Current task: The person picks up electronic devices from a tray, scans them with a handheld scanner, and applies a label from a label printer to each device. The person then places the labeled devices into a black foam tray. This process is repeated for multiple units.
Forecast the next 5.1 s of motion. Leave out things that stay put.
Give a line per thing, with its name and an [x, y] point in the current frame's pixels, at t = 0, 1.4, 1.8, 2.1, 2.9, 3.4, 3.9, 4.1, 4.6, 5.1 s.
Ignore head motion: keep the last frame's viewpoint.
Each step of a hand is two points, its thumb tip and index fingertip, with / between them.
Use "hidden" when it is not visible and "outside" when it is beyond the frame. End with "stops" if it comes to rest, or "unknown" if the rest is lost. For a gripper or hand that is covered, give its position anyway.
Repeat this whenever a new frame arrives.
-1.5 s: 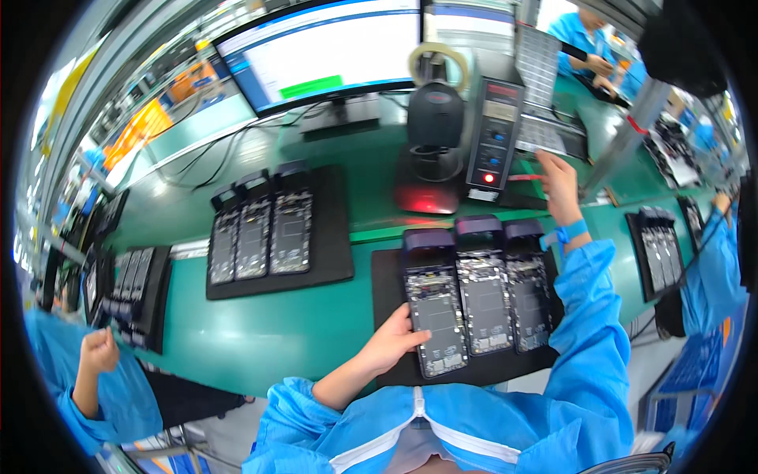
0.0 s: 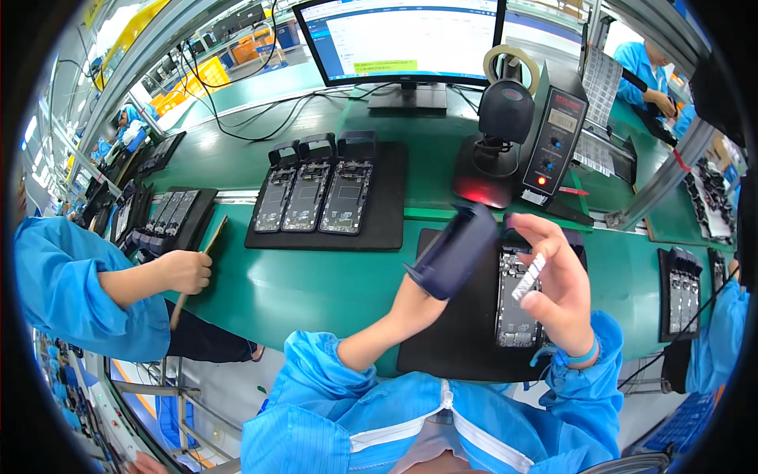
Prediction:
purple electronic device with open back: [452, 251] [447, 295] [444, 285] stops
purple electronic device with open back: [516, 306] [516, 306] [516, 306] [521, 286] [485, 287] [439, 189] [428, 150] [428, 156] [519, 272] [519, 283]
white barcode label: [528, 277] [454, 223] stops
white barcode label: hidden hidden hidden [592, 165] [555, 179] [532, 172] [597, 218] [606, 217] [568, 289] [538, 295]
left hand: [461, 275]/[458, 238] [440, 292]/[434, 239] [478, 262]/[473, 209] [511, 324]/[512, 274] [493, 319]/[500, 291] [445, 198]/[450, 189] [441, 151]/[445, 148] [442, 158]/[447, 153] [512, 291]/[517, 249] [513, 297]/[513, 254]
right hand: [517, 302]/[532, 263] [610, 177]/[601, 183] [605, 167]/[596, 173] [605, 167]/[598, 172] [573, 162]/[566, 179] [542, 169]/[534, 175] [607, 188]/[599, 211] [612, 197]/[602, 212] [559, 298]/[573, 280] [535, 292]/[562, 255]

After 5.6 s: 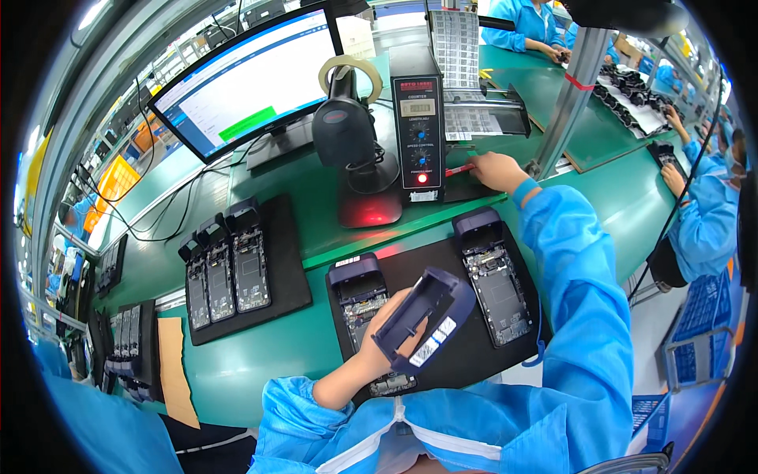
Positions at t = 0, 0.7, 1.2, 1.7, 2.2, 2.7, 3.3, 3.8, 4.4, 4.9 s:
purple electronic device with open back: [423, 321] [445, 328] [435, 334] [434, 329] [432, 295] [436, 291] [436, 291] [386, 316] [333, 399] [339, 403]
red pen: [462, 168] [540, 147] [517, 134] [516, 136] [538, 237] [540, 269] [539, 270] [520, 209] [478, 166] [477, 170]
white barcode label: [432, 341] [463, 356] [447, 365] [448, 362] [447, 310] [452, 304] [452, 304] [363, 322] [354, 330] [346, 335]
left hand: [426, 317]/[429, 290] [435, 332]/[433, 288] [427, 336]/[429, 300] [430, 331]/[430, 293] [428, 310]/[425, 280] [429, 314]/[429, 290] [432, 313]/[431, 288] [411, 341]/[408, 320] [374, 387]/[383, 372] [386, 383]/[397, 358]
right hand: [474, 171]/[475, 167] [515, 133]/[519, 135] [488, 122]/[490, 136] [486, 126]/[489, 139] [510, 288]/[528, 248] [463, 271]/[503, 275] [459, 276]/[502, 279] [504, 193]/[510, 191] [496, 163]/[497, 162] [491, 172]/[494, 164]

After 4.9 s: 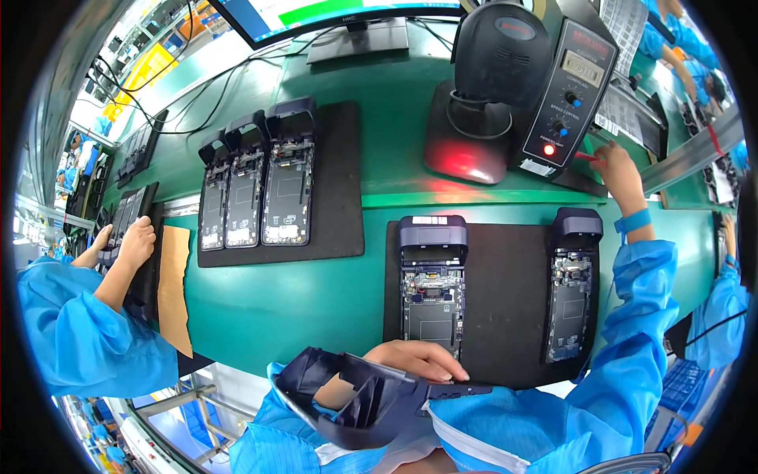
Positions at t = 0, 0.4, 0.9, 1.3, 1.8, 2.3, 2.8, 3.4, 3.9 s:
purple electronic device with open back: [373, 397] [435, 324] [461, 321] [491, 300] [498, 303] [518, 295] stops
purple electronic device with open back: [571, 288] [571, 288] [572, 281] [569, 273] [577, 266] [404, 307] [358, 284] [364, 131] [403, 325]
red pen: [587, 156] [601, 179] stops
white barcode label: [393, 302] [384, 306] [450, 277] [500, 207] [503, 210] [517, 217] stops
white barcode label: hidden hidden hidden hidden hidden [592, 117] [485, 112] [576, 187] [487, 370]
left hand: [433, 385]/[461, 366] [440, 367]/[449, 340] [464, 364]/[471, 330] [499, 329]/[485, 278] [499, 358]/[479, 284] [404, 331]/[416, 301] [362, 306]/[372, 280] [377, 136]/[394, 122] [421, 316]/[400, 258]
right hand: [596, 164]/[601, 156] [613, 217]/[620, 200] [556, 327]/[587, 290] [542, 318]/[584, 272] [559, 337]/[605, 294] [622, 133]/[611, 136] [511, 137]/[498, 129] [629, 189]/[614, 204] outside/[492, 423]

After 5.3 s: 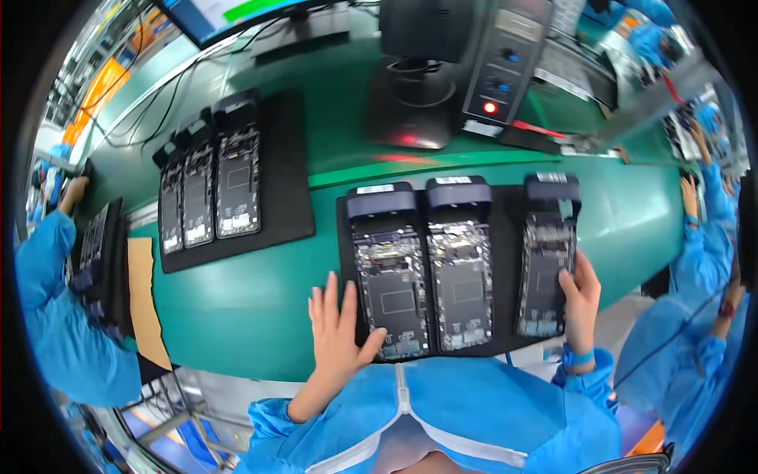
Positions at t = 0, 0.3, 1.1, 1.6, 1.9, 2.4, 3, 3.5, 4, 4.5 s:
purple electronic device with open back: [390, 275] [390, 275] [390, 275] [390, 275] [390, 275] [526, 225] [643, 178] [648, 149] hidden hidden
purple electronic device with open back: [459, 267] [459, 267] [459, 267] [459, 267] [459, 267] [549, 244] [623, 205] [627, 171] hidden hidden
purple electronic device with open back: [547, 257] [535, 258] [528, 265] [513, 263] [505, 257] [601, 288] [636, 256] [636, 209] hidden hidden
black foam tray: [474, 273] [474, 273] [474, 273] [474, 273] [467, 268] [565, 277] [632, 231] [634, 200] [611, 59] hidden
purple electronic device with open back: [238, 169] [238, 169] [238, 169] [238, 169] [238, 169] [238, 169] [238, 169] [238, 169] [238, 169] [253, 157]
white barcode label: [552, 178] [538, 181] [530, 189] [514, 189] [507, 177] hidden hidden hidden hidden hidden
left hand: [378, 328]/[349, 283] [388, 333]/[359, 293] [386, 341]/[356, 297] [378, 345]/[351, 297] [358, 313]/[348, 264] [497, 217]/[508, 202] [607, 158]/[604, 146] [615, 158]/[599, 135] [392, 270]/[391, 246] [184, 264]/[170, 255]
right hand: [557, 272]/[565, 245] [549, 273]/[553, 248] [546, 277]/[552, 253] [536, 282]/[545, 252] [555, 273]/[574, 257] [623, 309]/[620, 298] [638, 301]/[642, 296] [639, 247]/[640, 253] [631, 102]/[628, 110] [403, 201]/[395, 174]

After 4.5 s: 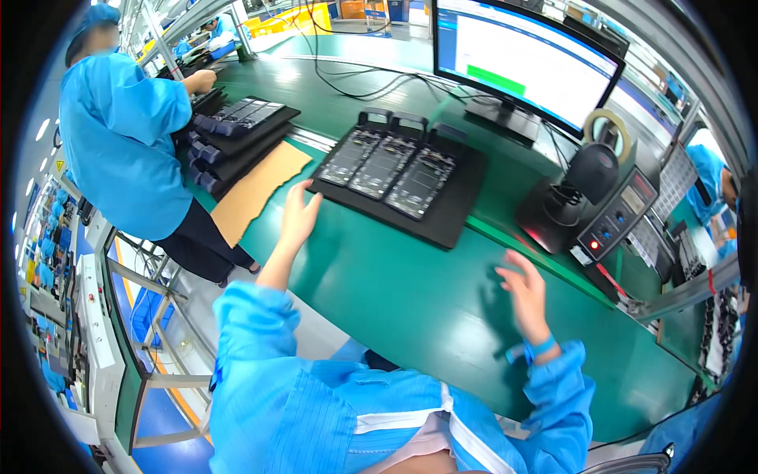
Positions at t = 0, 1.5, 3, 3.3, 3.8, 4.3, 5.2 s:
black foam tray: [400, 184] [477, 326] [463, 323] stops
purple electronic device with open back: [351, 152] [454, 288] stops
purple electronic device with open back: [386, 160] [493, 312] stops
purple electronic device with open back: [426, 175] [528, 334] stops
red pen: [611, 281] [611, 281] [679, 292] [666, 288] [666, 283] [664, 287] [657, 267]
left hand: [318, 196]/[309, 181] [423, 318]/[432, 274] [422, 292]/[428, 265] stops
right hand: [508, 271]/[511, 253] [628, 290]/[628, 288] [670, 279]/[671, 277] [654, 262]/[652, 272] [655, 257]/[652, 273] [651, 261]/[649, 276] [639, 244]/[638, 256]

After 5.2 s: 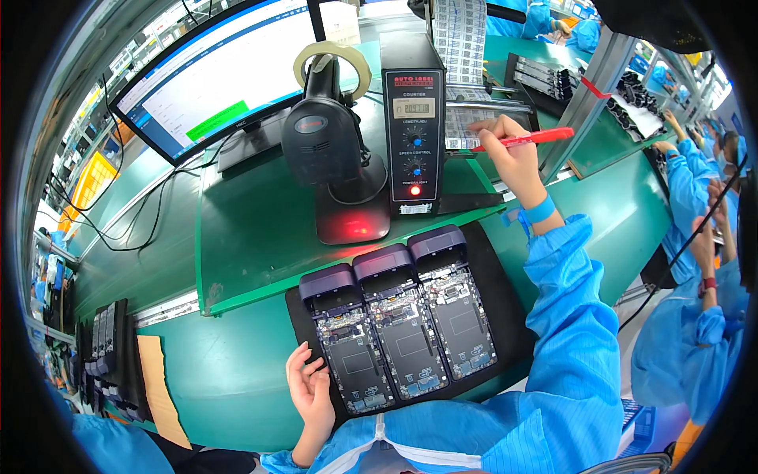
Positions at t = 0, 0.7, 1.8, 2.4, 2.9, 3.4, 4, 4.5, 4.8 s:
purple electronic device with open back: [348, 341] [348, 341] [274, 246] [266, 300] [286, 351] [309, 346] [341, 356] stops
red pen: [525, 140] [461, 169] [461, 195] stops
white barcode label: hidden hidden [396, 176] [353, 322] [300, 388] [315, 360] [305, 287] stops
white barcode label: hidden hidden hidden hidden hidden hidden [460, 138] [351, 232] [345, 238]
left hand: [323, 372]/[308, 351] [326, 374]/[312, 348] [288, 243]/[299, 227] [296, 321]/[294, 303] [323, 354]/[319, 338] [330, 361]/[308, 335] [345, 365]/[310, 328] [350, 367]/[328, 338] [403, 367]/[375, 319]
right hand: [482, 132]/[492, 144] [475, 171]/[474, 167] [402, 166]/[409, 183] [344, 358]/[344, 313] [295, 409]/[295, 372] [317, 366]/[317, 299] [476, 137]/[473, 141] [365, 254]/[366, 227] [362, 278]/[365, 238]

